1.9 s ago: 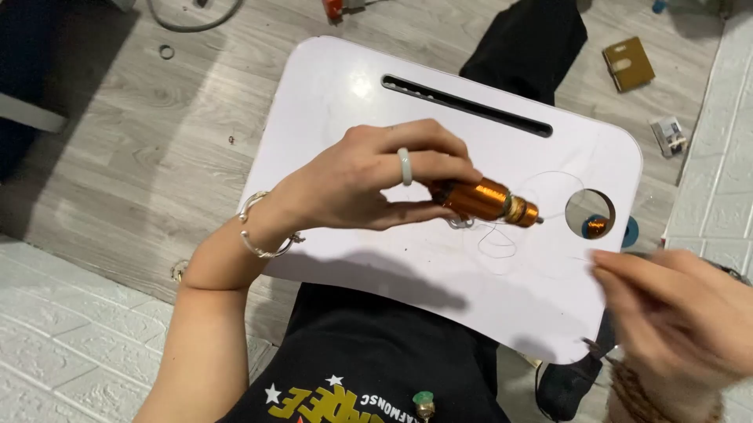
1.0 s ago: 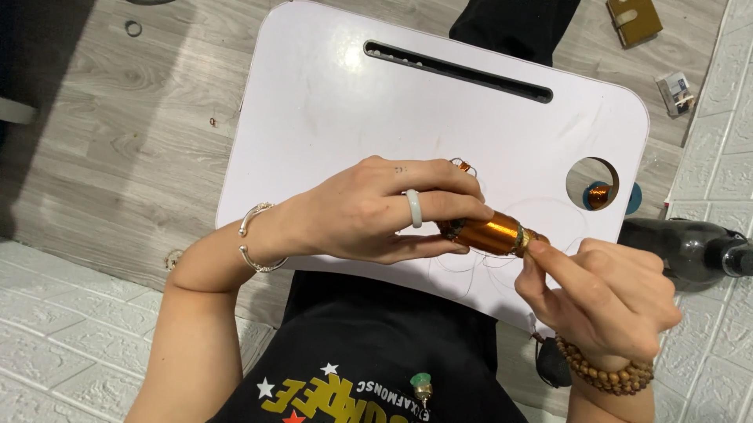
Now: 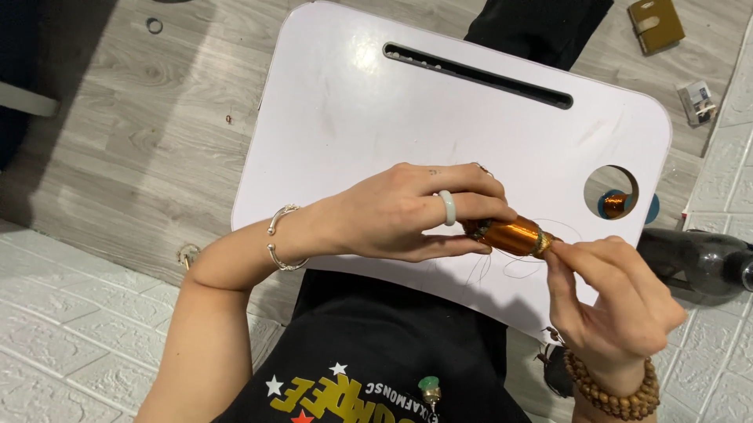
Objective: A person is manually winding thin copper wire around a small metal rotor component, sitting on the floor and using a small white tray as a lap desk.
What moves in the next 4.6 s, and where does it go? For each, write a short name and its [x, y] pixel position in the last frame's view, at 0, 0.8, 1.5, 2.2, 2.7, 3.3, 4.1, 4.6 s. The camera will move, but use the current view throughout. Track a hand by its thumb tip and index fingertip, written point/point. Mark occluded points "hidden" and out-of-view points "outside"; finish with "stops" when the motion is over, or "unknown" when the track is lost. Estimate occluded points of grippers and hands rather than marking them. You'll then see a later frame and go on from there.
copper-wound cylindrical rotor: [511, 235] [515, 232] [511, 226] [512, 230] [514, 232] [512, 230] [515, 232] [514, 212]
thin copper wire strand: [518, 267] [518, 265] [515, 262] [520, 265] [519, 268] [520, 264] [519, 265] [486, 260]
left hand: [481, 248]/[511, 215] [485, 244]/[516, 212] [484, 238]/[512, 205] [485, 242]/[511, 209] [487, 246]/[516, 214] [485, 245]/[510, 211] [487, 246]/[512, 209] [488, 225]/[501, 193]
right hand: [553, 245]/[562, 247] [543, 234]/[557, 243] [542, 249]/[568, 237] [551, 235]/[560, 240] [556, 237]/[563, 246] [560, 245]/[569, 246] [561, 245]/[569, 251] [524, 235]/[554, 207]

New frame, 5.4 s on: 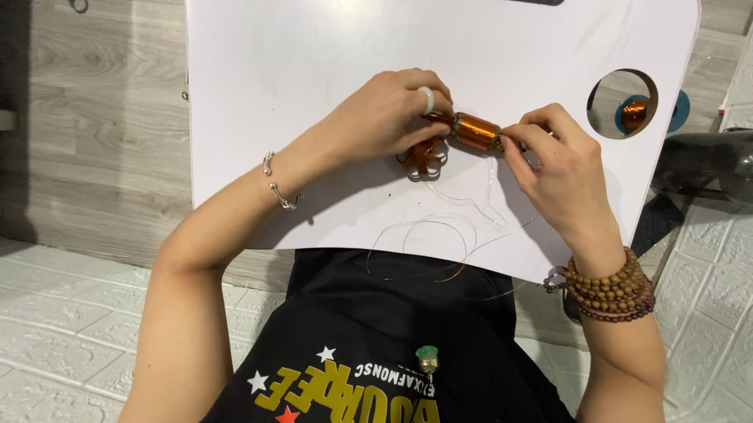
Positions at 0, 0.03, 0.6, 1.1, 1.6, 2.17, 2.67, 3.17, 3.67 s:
copper-wound cylindrical rotor: [475, 130] [475, 130] [468, 133] [468, 133] [468, 133] [468, 133] [468, 133] [471, 137] [454, 125]
thin copper wire strand: [453, 235] [453, 235] [466, 231] [550, 157] [482, 216] [465, 206] [465, 206] [465, 206] [530, 165]
left hand: [443, 128]/[446, 116] [441, 129]/[445, 117] [395, 84]/[391, 84] [299, 48]/[296, 48] [224, 42]/[222, 36] [370, 112]/[367, 98] [442, 197]/[441, 180] [420, 113]/[415, 111] [393, 96]/[395, 95]
right hand: [506, 141]/[506, 134] [506, 141]/[506, 134] [578, 178]/[588, 137] [717, 293]/[729, 262] [645, 257]/[647, 215] [552, 230]/[560, 215] [512, 216]/[510, 199] [526, 212]/[523, 167] [685, 295]/[670, 274]

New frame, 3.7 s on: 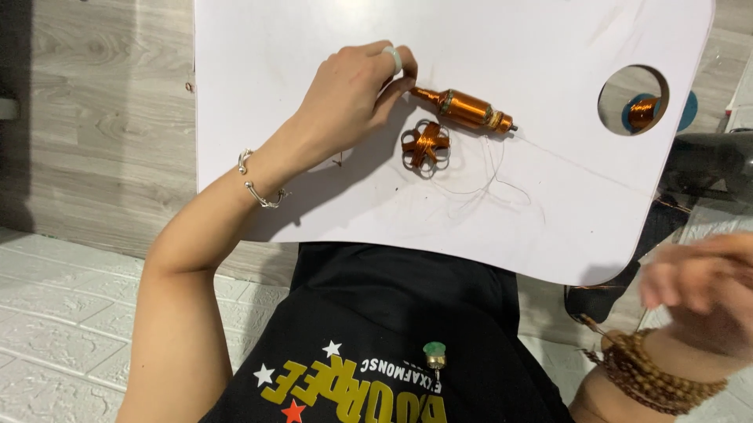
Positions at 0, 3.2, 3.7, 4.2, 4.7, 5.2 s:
copper-wound cylindrical rotor: [467, 110] [399, 77] stops
thin copper wire strand: [547, 153] [489, 130] [488, 106] [490, 74] [484, 79] [503, 111]
left hand: [404, 79]/[406, 79] outside [369, 83]/[379, 57] [266, 93]/[258, 98] [177, 45]/[163, 36] [361, 74]/[369, 55]
right hand: [705, 292]/[691, 269] [512, 170]/[500, 150] [576, 161]/[570, 150] [567, 77]/[582, 64] [571, 75]/[583, 80] [566, 80]/[579, 87]

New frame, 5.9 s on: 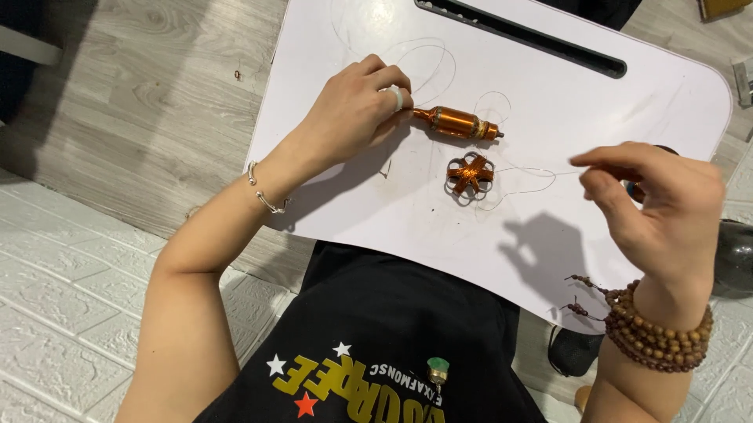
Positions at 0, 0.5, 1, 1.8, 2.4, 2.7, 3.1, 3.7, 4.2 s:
thin copper wire strand: [541, 173] [432, 68] [509, 121] [518, 127] [372, 87] [347, 73] [326, 76] [327, 82] [331, 95]
left hand: [408, 111]/[402, 109] [411, 115]/[408, 111] [411, 118]/[409, 113] [405, 111]/[405, 108] [339, 72]/[335, 71] [282, 43]/[281, 39] [211, 37]/[208, 30] [201, 32]/[197, 25] [155, 30]/[149, 23]
right hand: [598, 170]/[585, 157] [505, 129]/[490, 80] [530, 118]/[513, 111] [545, 134]/[547, 128] [631, 137]/[607, 112] [602, 168]/[602, 130] [510, 228]/[526, 176] [473, 210]/[479, 209] [553, 134]/[562, 142]

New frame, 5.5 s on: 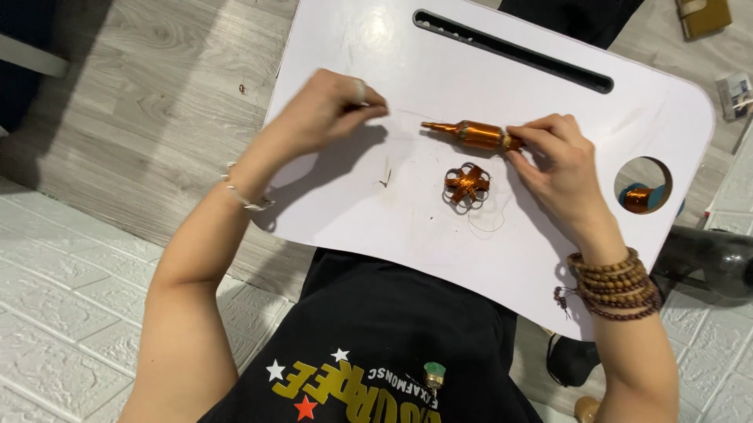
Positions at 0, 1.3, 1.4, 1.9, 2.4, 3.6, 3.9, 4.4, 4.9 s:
copper-wound cylindrical rotor: [480, 135] [501, 151] [503, 152] [523, 153] [522, 150] [516, 151] [523, 145] [519, 153] [501, 162]
thin copper wire strand: [412, 115] [364, 86] [365, 88] [379, 80] [379, 80] [339, 62] [344, 59] [472, 116] [466, 123]
left hand: [381, 114]/[383, 112] [214, 4]/[209, 1] [208, 5]/outside [267, 50]/[278, 16] [475, 140]/[472, 133] [457, 126]/[451, 122] [437, 109]/[436, 105] [444, 120]/[446, 114] [451, 120]/[449, 114]
right hand: [507, 150]/[507, 131] [532, 167]/[530, 148] [532, 167]/[533, 149] [557, 169]/[553, 151] [551, 165]/[554, 149] [542, 168]/[546, 148] [550, 163]/[554, 140] [503, 148]/[503, 119] [478, 138]/[477, 127]

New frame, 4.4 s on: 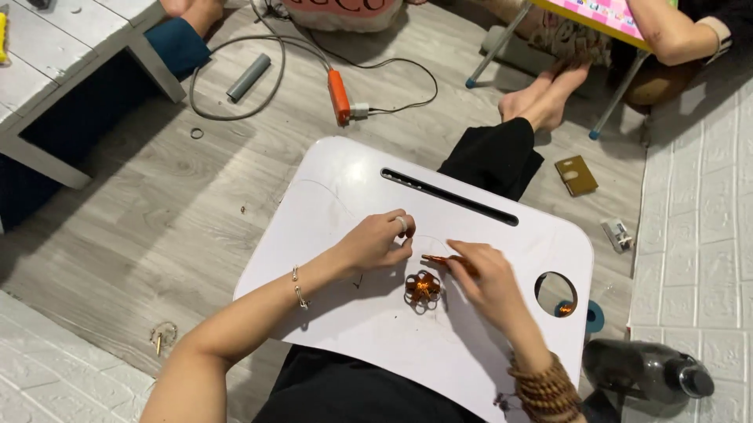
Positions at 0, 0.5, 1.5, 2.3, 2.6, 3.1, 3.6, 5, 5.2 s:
copper-wound cylindrical rotor: [461, 266] [445, 273] [438, 272] [446, 268] [446, 263] [482, 281] stops
thin copper wire strand: [426, 239] [423, 245] [424, 250] [407, 225] [409, 222] [399, 223] [398, 223] [389, 198] [385, 197]
left hand: [407, 241]/[408, 237] [412, 243]/[410, 239] [422, 254]/[415, 246] [374, 203]/[368, 203] [375, 211]/[370, 211] [391, 226]/[393, 223] [393, 226]/[391, 224] [332, 189]/[331, 188] [317, 189]/[314, 189]
right hand: [450, 264]/[448, 244] [432, 256]/[431, 248] [433, 258]/[433, 259] [447, 252]/[446, 253] [444, 247]/[447, 235] [402, 227]/[408, 223] [398, 225]/[396, 224] [443, 206]/[437, 207] [442, 207]/[436, 207]

